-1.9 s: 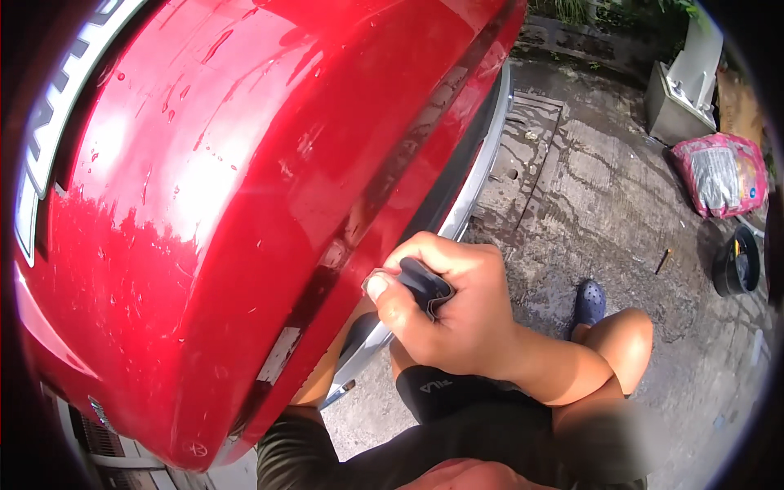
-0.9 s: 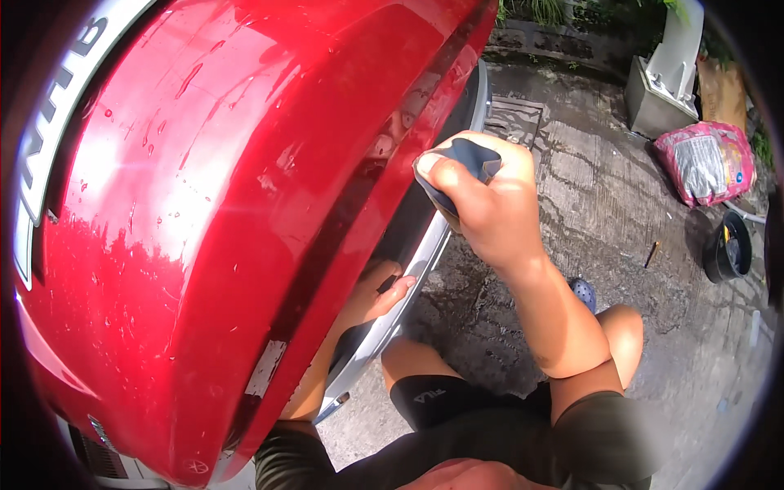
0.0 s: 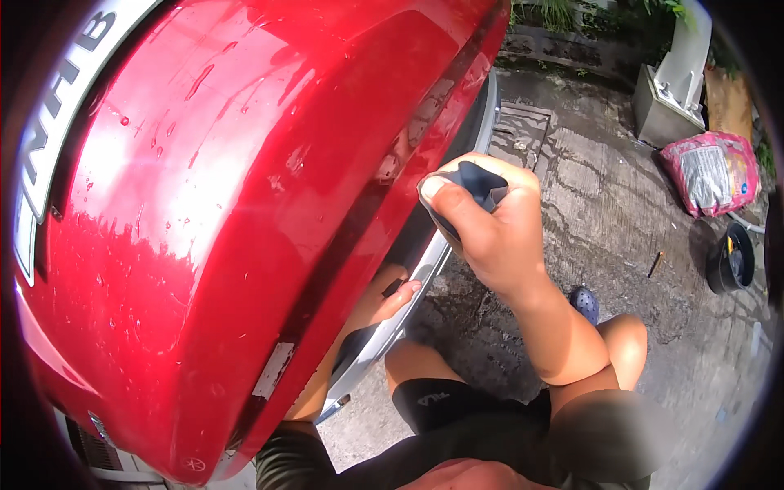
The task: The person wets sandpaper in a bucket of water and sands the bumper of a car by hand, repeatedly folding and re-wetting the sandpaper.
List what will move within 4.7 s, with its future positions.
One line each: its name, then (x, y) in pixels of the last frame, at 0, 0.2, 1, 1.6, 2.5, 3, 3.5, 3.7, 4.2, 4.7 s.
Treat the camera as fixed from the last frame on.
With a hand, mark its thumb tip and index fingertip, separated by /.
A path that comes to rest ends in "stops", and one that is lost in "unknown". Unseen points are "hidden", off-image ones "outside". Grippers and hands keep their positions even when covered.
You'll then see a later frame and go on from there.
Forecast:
folded dark gray sandpaper: (475, 186) (466, 203) (441, 263) (443, 259) (419, 294) (426, 280) (452, 261) (436, 268) (412, 296) (404, 309)
left hand: (413, 287)/(403, 273) (415, 290)/(397, 282) (411, 272)/(398, 243) (411, 270)/(391, 225) (411, 263)/(390, 211) (410, 261)/(394, 210) (413, 267)/(397, 214) (417, 271)/(400, 216) (410, 276)/(395, 222) (408, 273)/(394, 221)
right hand: (419, 196)/(430, 223) (416, 200)/(422, 219) (392, 257)/(398, 267) (381, 267)/(396, 279) (368, 297)/(391, 297) (375, 286)/(397, 293) (382, 276)/(404, 283) (376, 281)/(396, 288) (375, 283)/(397, 285) (373, 288)/(396, 290)

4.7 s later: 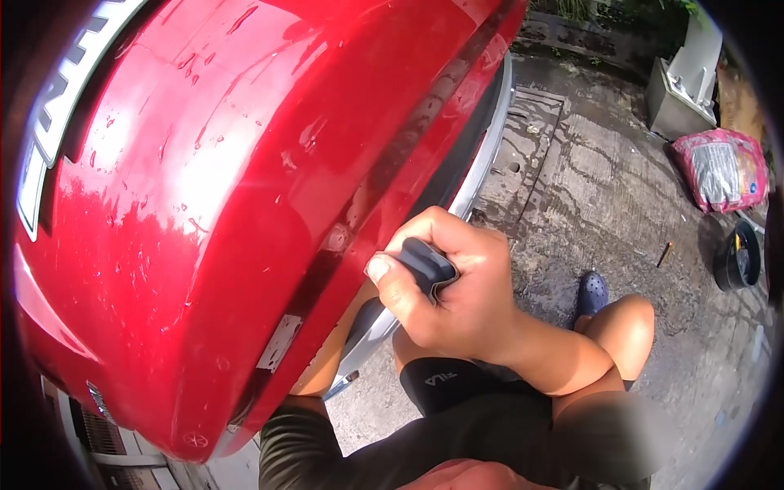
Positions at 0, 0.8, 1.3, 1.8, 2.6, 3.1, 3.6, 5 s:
folded dark gray sandpaper: (424, 265) (446, 225) (465, 202) (476, 189) (464, 211) (471, 199) (469, 197) (465, 191)
right hand: (393, 242)/(416, 246) (404, 222)/(422, 228) (416, 197)/(432, 212) (423, 192)/(442, 207) (411, 208)/(430, 222) (421, 200)/(438, 209) (417, 199)/(433, 209) (440, 162)/(461, 178)

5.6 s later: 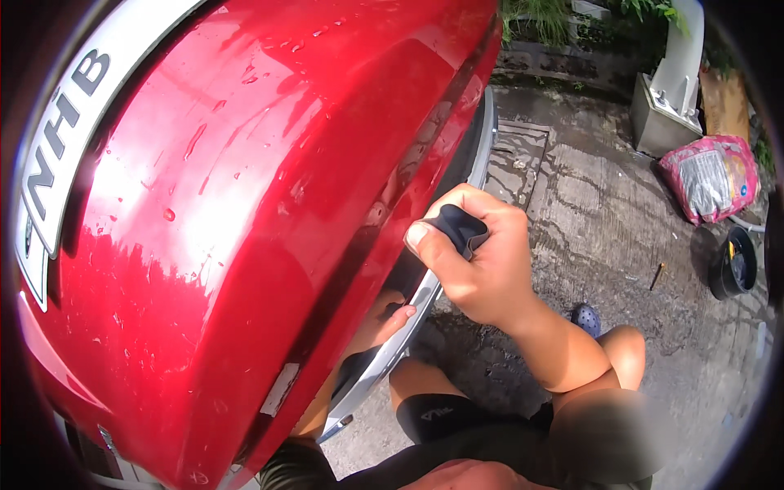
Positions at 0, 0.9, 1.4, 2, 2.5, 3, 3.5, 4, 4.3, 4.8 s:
folded dark gray sandpaper: (458, 228) (468, 187) (487, 147) (488, 171) (489, 202) (603, 253) hidden hidden hidden (610, 303)
black plastic bucket: (733, 263) (733, 263) (733, 263) (733, 263) (733, 263) (733, 263) (733, 263) (732, 269) (712, 282) (669, 300)
left hand: (414, 312)/(402, 298) (411, 312)/(400, 301) (409, 312)/(398, 302) (407, 310)/(395, 303) (405, 310)/(391, 296) (346, 288)/(341, 291) (500, 188)/(488, 183) (521, 177)/(506, 169) (498, 192)/(480, 181) (398, 250)/(375, 236)
right hand: (420, 219)/(437, 230) (433, 183)/(448, 197) (450, 147)/(460, 161) (453, 173)/(458, 181) (472, 213)/(476, 210) (611, 262)/(611, 255) (710, 286)/(715, 285) (700, 285)/(702, 285) (663, 298)/(666, 297) (619, 299)/(615, 297)

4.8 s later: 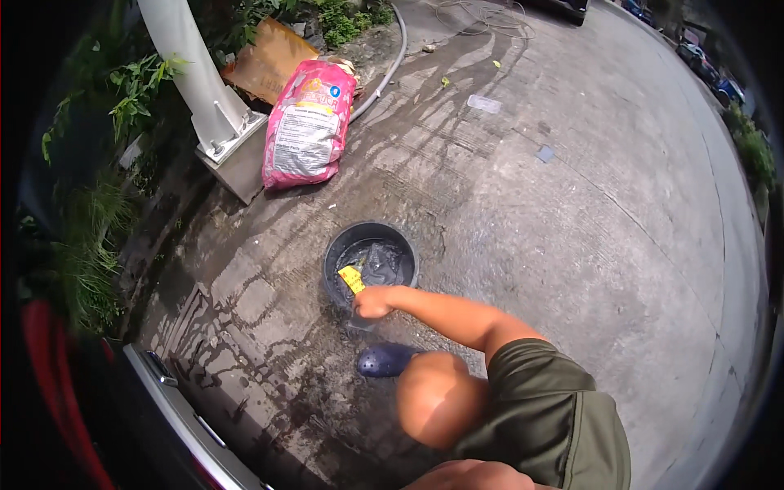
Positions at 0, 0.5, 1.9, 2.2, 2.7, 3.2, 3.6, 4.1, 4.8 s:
folded dark gray sandpaper: (360, 322) (377, 279) (248, 398) (253, 416) (177, 430) outside (113, 439) (115, 445) (111, 438)
black plastic bucket: (370, 266) (346, 281) stops
left hand: outside outside outside outside (254, 484)/(240, 487) (256, 486)/(242, 486) (258, 486)/(243, 487) (259, 487)/(243, 488) (258, 481)/(243, 482)
right hand: (359, 313)/(357, 312) (373, 283)/(373, 280) (255, 395)/(247, 395) (258, 417)/(251, 414) (178, 438)/(179, 435) outside (112, 456)/(117, 453) (119, 470)/(128, 467) (115, 462)/(122, 460)

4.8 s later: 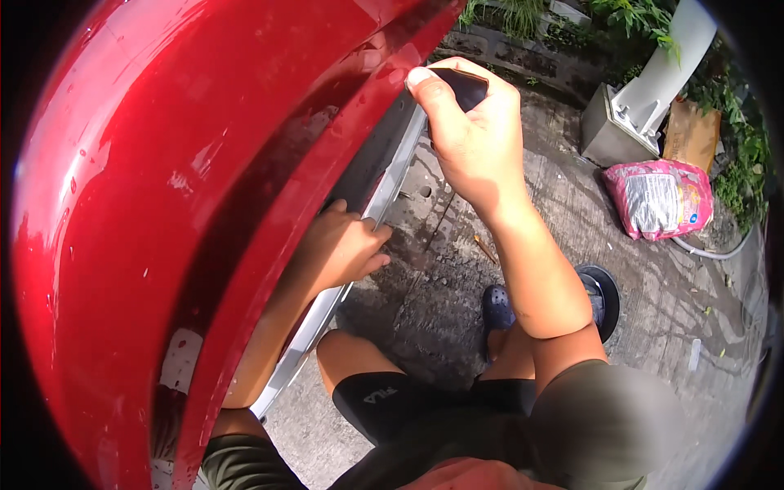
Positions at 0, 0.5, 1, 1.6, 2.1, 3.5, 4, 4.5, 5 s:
folded dark gray sandpaper: (459, 89) (448, 110) (427, 139) (478, 124) (454, 113) (437, 133) (435, 126) (483, 124) (454, 125)
right hand: (408, 86)/(407, 98) (391, 100)/(390, 111) (370, 126)/(373, 139) (425, 114)/(426, 114) (391, 111)/(396, 119) (380, 119)/(380, 132) (384, 117)/(386, 130) (442, 100)/(458, 88) (414, 110)/(433, 88)

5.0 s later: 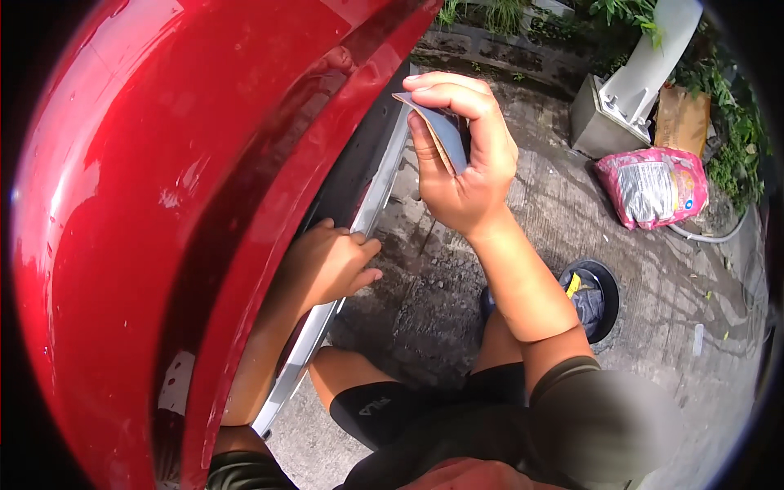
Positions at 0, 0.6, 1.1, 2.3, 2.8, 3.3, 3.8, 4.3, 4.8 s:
folded dark gray sandpaper: (442, 132) (451, 96) (411, 146) (351, 209) (505, 216) (503, 180) (496, 124) (447, 86) (442, 90)
left hand: (375, 276)/(364, 256) (371, 277)/(361, 256) (381, 256)/(374, 221) (302, 209)/(312, 188) (338, 243)/(336, 234) (373, 249)/(362, 225) (379, 249)/(367, 231) (383, 249)/(369, 234) (388, 250)/(373, 234)
right hand: (401, 119)/(418, 96) (404, 98)/(437, 76) (385, 146)/(393, 135) (374, 227)/(372, 210) (518, 229)/(511, 210) (561, 300)/(563, 295) (475, 114)/(473, 121) (404, 86)/(408, 97) (396, 89)/(396, 106)

